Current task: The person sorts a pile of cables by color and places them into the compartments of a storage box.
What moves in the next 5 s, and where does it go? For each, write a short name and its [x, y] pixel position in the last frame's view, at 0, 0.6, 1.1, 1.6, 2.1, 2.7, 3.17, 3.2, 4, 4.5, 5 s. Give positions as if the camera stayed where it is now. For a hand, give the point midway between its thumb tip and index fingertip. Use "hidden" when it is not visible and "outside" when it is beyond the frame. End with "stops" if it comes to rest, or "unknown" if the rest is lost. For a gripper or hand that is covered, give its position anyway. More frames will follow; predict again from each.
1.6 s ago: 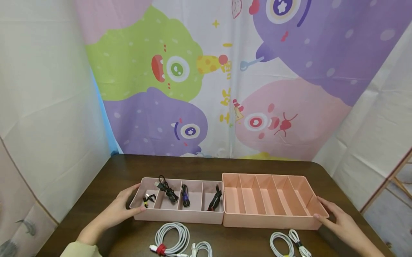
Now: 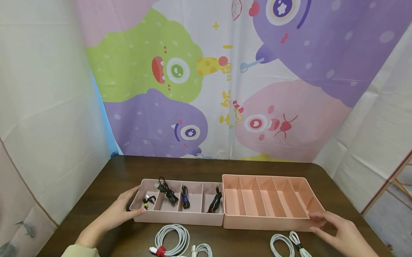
white cable bundle with black tie: [299, 245] [299, 245] [299, 245] [299, 245] [298, 245] [298, 244] [299, 245] [299, 245] [299, 241] [299, 239] [298, 234]
right hand: [302, 218] [296, 236] [295, 241] [294, 245] [296, 245] [295, 244] [297, 243] [297, 243] [298, 238] [296, 234] [295, 229]

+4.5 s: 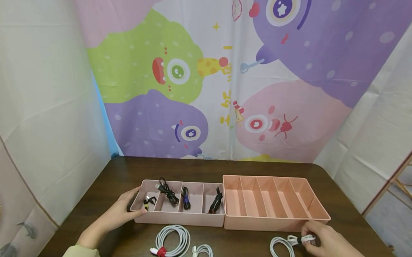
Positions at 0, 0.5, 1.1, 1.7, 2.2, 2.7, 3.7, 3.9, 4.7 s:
white cable bundle with black tie: [300, 240] [299, 235] [299, 226] [295, 214] [286, 202] [276, 196] [254, 190] [249, 191] [241, 194]
right hand: [297, 235] [296, 230] [295, 222] [291, 210] [284, 200] [275, 193] [253, 188] [249, 189] [240, 191]

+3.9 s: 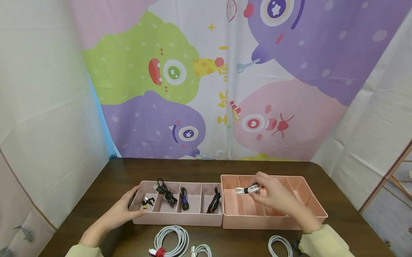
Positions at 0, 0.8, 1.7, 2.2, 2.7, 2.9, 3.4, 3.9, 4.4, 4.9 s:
white cable bundle with black tie: [247, 190] [239, 193] [237, 195] [237, 196] [234, 209] stops
right hand: [246, 188] [238, 190] [233, 192] [233, 193] [234, 192] [235, 191] [237, 189] [241, 190] [248, 191] [254, 193]

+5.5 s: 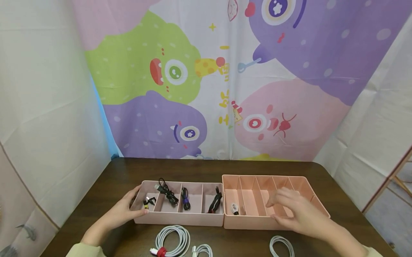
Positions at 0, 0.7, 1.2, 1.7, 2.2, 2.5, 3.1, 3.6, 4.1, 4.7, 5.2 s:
coiled white cable with yellow tie: [281, 248] [281, 248] [281, 248] [281, 248] [281, 248] [281, 248] [279, 248] [279, 247] [279, 246] [277, 243] [273, 240]
right hand: [265, 207] [271, 230] [277, 239] [278, 248] [278, 254] [277, 254] [277, 253] [277, 252] [278, 251] [278, 242] [275, 236]

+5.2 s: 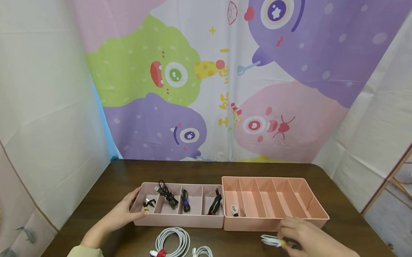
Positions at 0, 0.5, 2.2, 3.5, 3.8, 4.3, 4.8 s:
coiled white cable with yellow tie: [273, 241] [271, 238] [260, 209] [256, 198] [256, 196] [254, 199] [252, 201]
right hand: [275, 237] [274, 234] [263, 205] [257, 193] [256, 192] [253, 193] [251, 196]

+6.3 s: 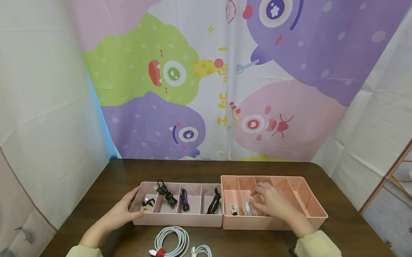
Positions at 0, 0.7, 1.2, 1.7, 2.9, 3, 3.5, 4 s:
right hand: [247, 196] [246, 195] [242, 196] [238, 201] [219, 221] [218, 223] [211, 232] [207, 241]

